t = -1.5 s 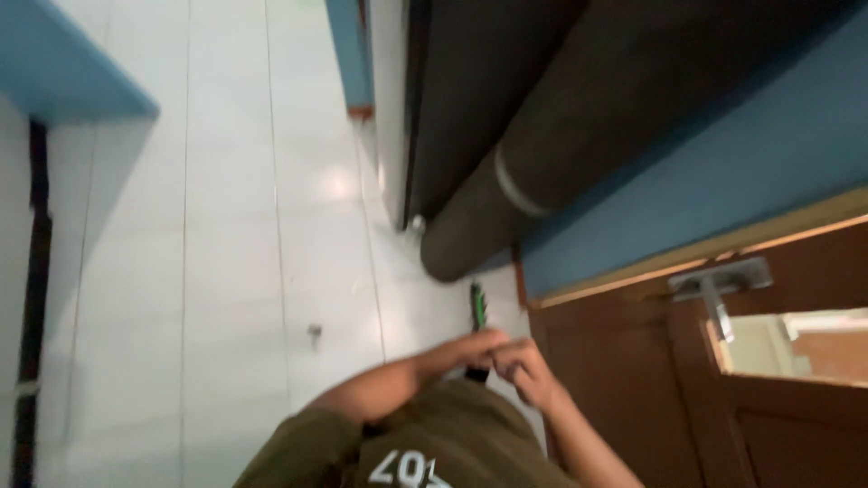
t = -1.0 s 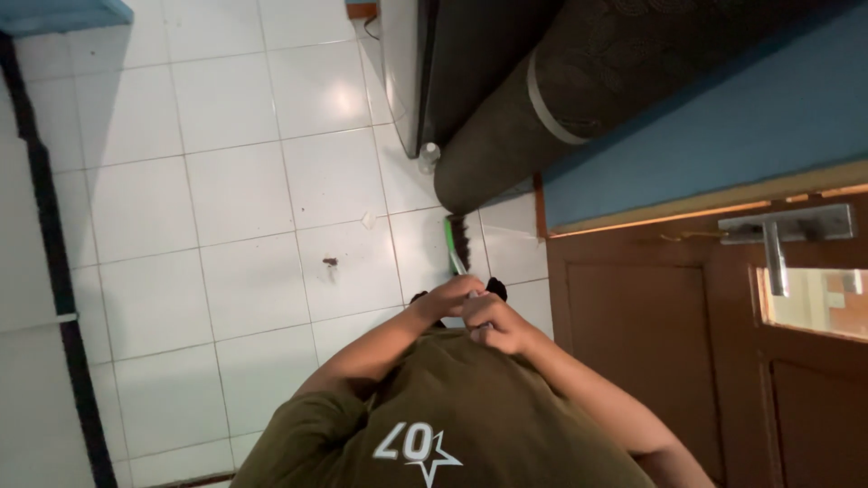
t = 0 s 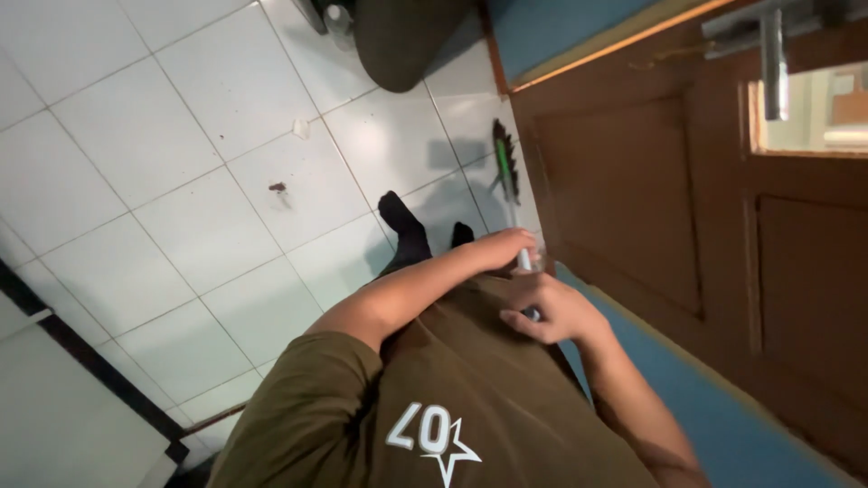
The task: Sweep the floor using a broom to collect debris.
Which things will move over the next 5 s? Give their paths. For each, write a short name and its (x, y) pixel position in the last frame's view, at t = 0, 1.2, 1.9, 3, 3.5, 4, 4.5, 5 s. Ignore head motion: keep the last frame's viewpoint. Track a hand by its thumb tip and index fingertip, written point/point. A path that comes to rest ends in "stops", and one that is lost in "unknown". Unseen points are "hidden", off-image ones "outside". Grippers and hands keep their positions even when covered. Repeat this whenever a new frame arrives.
green broom with gray handle: (513, 210) (503, 245) (569, 191) (533, 105) (531, 157) (485, 152) (383, 92) outside
dark rolled-up carpet: (407, 34) (407, 34) (407, 34) (407, 34) (407, 34) (407, 34) (407, 34) outside
left hand: (531, 256)/(528, 256) (525, 276)/(515, 278) (573, 225)/(556, 230) (539, 156)/(520, 158) (527, 220)/(515, 220) (493, 195)/(497, 189) (408, 19)/outside outside
right hand: (507, 315)/(520, 319) (569, 356)/(594, 356) (618, 326)/(630, 334) (574, 239)/(587, 242) (548, 257)/(552, 266) (557, 236)/(565, 191) outside outside

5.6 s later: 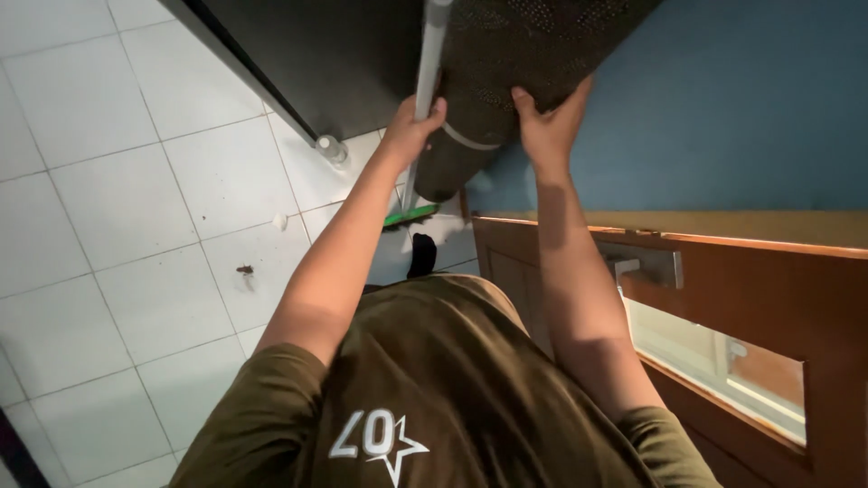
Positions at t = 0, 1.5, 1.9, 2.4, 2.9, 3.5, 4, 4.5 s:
green broom with gray handle: (415, 160) (357, 214) (346, 224) (379, 209) (347, 228) (274, 240) (346, 209) (314, 226)
dark rolled-up carpet: (502, 75) (502, 92) stops
left hand: (446, 101)/(441, 111) (414, 229)/(424, 216) (412, 264)/(409, 253) (420, 241)/(409, 243) (395, 269)/(396, 263) (331, 260)/(327, 257) (394, 246)/(393, 238) (364, 257)/(363, 248)
right hand: (521, 91)/(587, 55) (396, 252)/(398, 228) (366, 292)/(385, 293) (392, 264)/(393, 270) (369, 289)/(382, 302) (293, 294)/(305, 296) (336, 267)/(347, 271) (313, 288)/(343, 282)

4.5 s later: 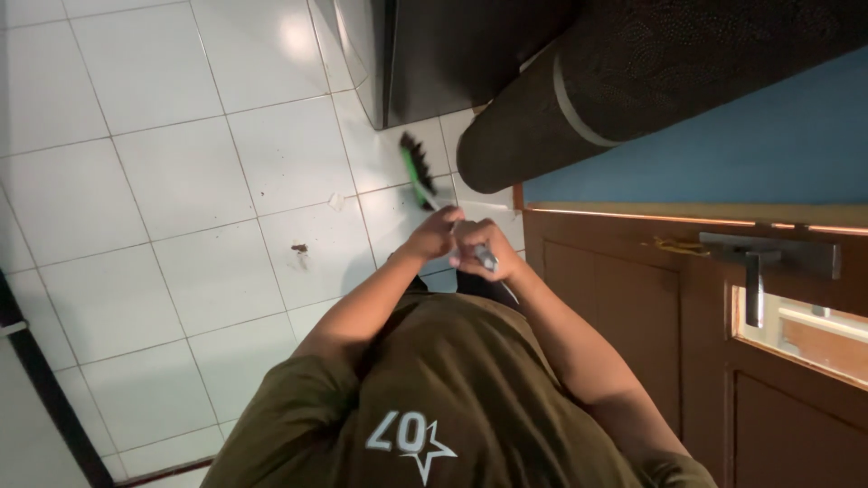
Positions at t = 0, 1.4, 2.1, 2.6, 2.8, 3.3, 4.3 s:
green broom with gray handle: (433, 201) (470, 215) (556, 315) (509, 354) (550, 380) (534, 375) (530, 384)
left hand: (464, 236)/(463, 226) (490, 258)/(474, 257) (544, 330)/(536, 338) (517, 381)/(521, 372) (538, 399)/(542, 395) (518, 398)/(516, 392) (521, 410)/(521, 407)
right hand: (453, 259)/(480, 255) (458, 301)/(473, 304) (527, 399)/(538, 406) (569, 447)/(572, 458) (600, 481)/outside outside outside

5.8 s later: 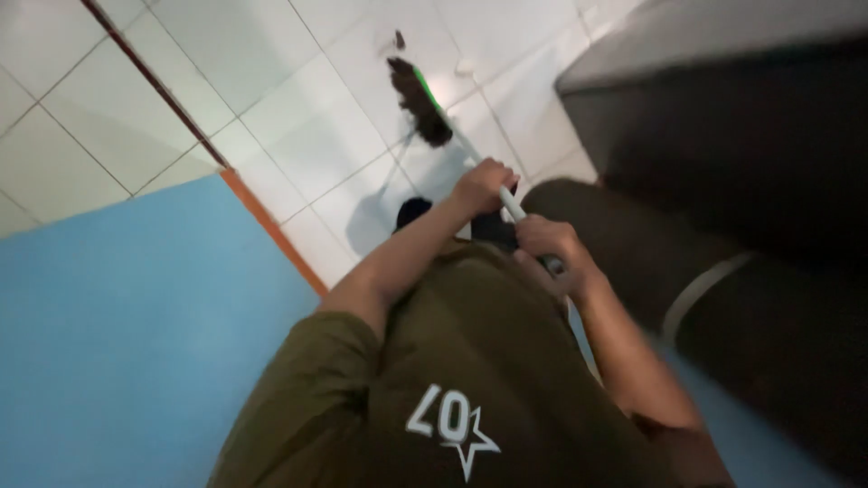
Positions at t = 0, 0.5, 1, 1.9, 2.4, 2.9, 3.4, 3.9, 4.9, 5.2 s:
green broom with gray handle: (468, 149) (361, 143) (388, 53) (332, 72) (347, 25) (325, 42) outside outside outside outside
left hand: (516, 183)/(505, 187) (423, 152)/(422, 150) (461, 90)/(456, 89) (409, 99)/(409, 96) (441, 88)/(451, 73) (405, 90)/(405, 81) outside (507, 58)/(525, 28) (506, 60)/(510, 49) (546, 57)/(557, 37)
right hand: (517, 254)/(530, 262) (480, 180)/(493, 191) (471, 98)/(475, 109) (392, 89)/(408, 103) (443, 54)/(467, 82) (379, 74)/(404, 93) (285, 99)/(393, 130) (459, 114)/(492, 119) (542, 157)/(559, 163) (542, 168)/(569, 180)

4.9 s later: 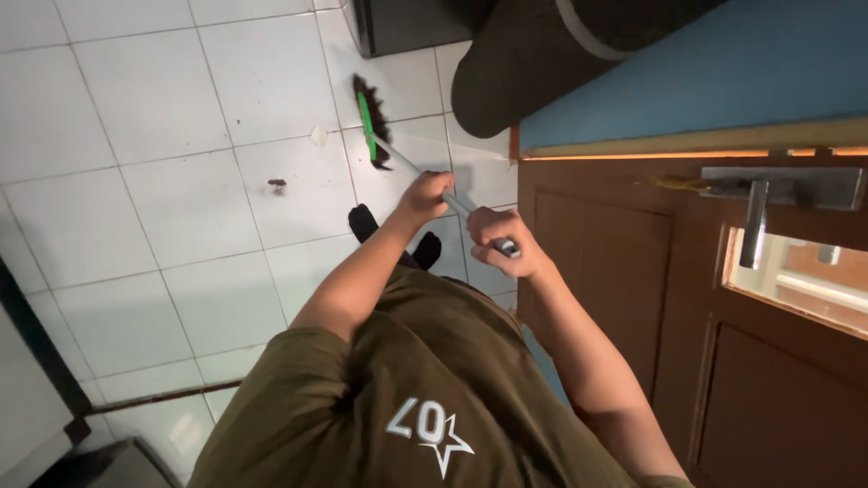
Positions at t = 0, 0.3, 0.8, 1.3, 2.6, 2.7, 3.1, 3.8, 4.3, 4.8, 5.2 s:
green broom with gray handle: (410, 165) (438, 134) (380, 146) (450, 164) (424, 184) (430, 186) (433, 172) (423, 165) (423, 152) (401, 169) (410, 155)
left hand: (450, 197)/(449, 189) (470, 184)/(472, 170) (415, 187)/(421, 170) (466, 206)/(469, 199) (458, 246)/(467, 244) (460, 251)/(462, 251) (429, 256)/(450, 241) (375, 236)/(389, 217) (395, 227)/(405, 208) (412, 176)/(395, 156) (415, 163)/(408, 159)
right hand: (475, 252)/(491, 252) (458, 259)/(483, 260) (435, 230)/(449, 227) (443, 273)/(458, 277) (554, 345)/(527, 313) (502, 315)/(501, 281) (439, 296)/(447, 296) (414, 275)/(417, 282) (418, 247)/(424, 254) (391, 253)/(392, 255) (407, 207)/(415, 197)

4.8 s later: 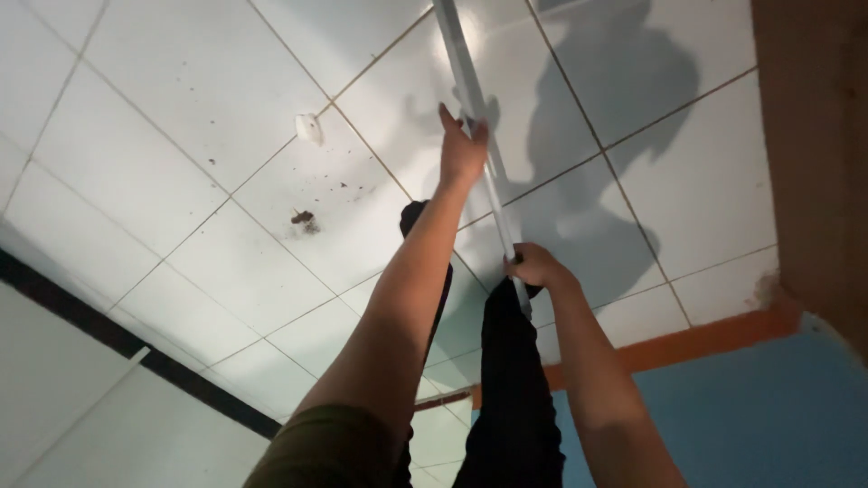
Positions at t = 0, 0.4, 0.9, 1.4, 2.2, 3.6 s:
green broom with gray handle: (468, 115) (474, 79) (475, 71) (511, 100) (498, 111) (507, 283)
left hand: (490, 127)/(446, 100) (489, 92)/(475, 87) (488, 81)/(471, 80) (502, 68)/(501, 63) (528, 139)/(499, 125) (192, 397)/(223, 343)
right hand: (505, 266)/(507, 262) (503, 189)/(511, 160) (524, 172)/(525, 142) (526, 153)/(534, 121) (554, 227)/(558, 195) (674, 383)/(667, 345)

